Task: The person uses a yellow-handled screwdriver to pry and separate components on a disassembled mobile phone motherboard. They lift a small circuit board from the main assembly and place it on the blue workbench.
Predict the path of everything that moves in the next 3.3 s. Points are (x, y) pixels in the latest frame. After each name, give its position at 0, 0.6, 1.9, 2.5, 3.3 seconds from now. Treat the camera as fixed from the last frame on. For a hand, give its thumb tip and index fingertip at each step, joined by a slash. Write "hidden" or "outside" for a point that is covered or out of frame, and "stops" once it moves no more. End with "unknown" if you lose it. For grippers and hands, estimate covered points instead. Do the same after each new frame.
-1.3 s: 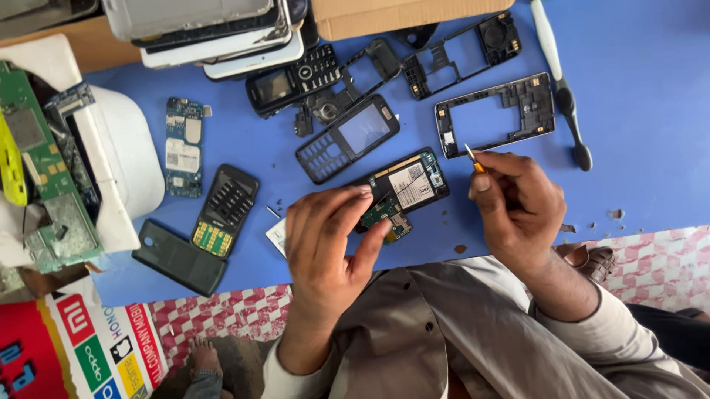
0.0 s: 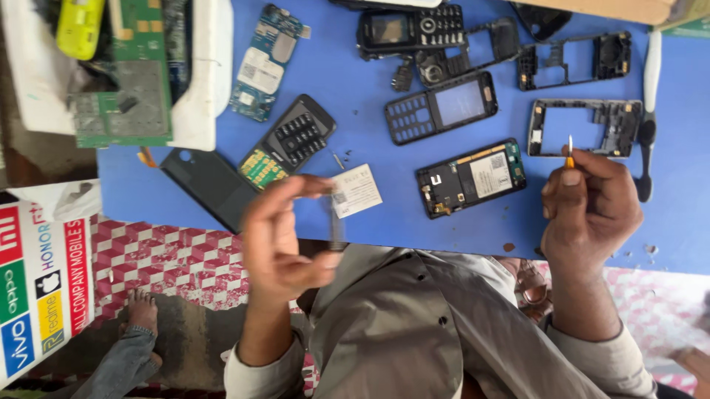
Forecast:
small green circuit board: (335, 219) (295, 215) (329, 215) (333, 203) (340, 202)
yellow-handled screwdriver: (569, 162) (578, 161) (574, 149) (569, 147) (563, 154)
left hand: (339, 258)/(290, 179) (269, 247)/(290, 185) (314, 244)/(315, 233) (338, 234)/(309, 208) (333, 218)/(320, 219)
right hand: (572, 158)/(566, 157) (582, 161)/(581, 153) (580, 156)/(578, 146) (574, 155)/(571, 145) (569, 158)/(561, 156)

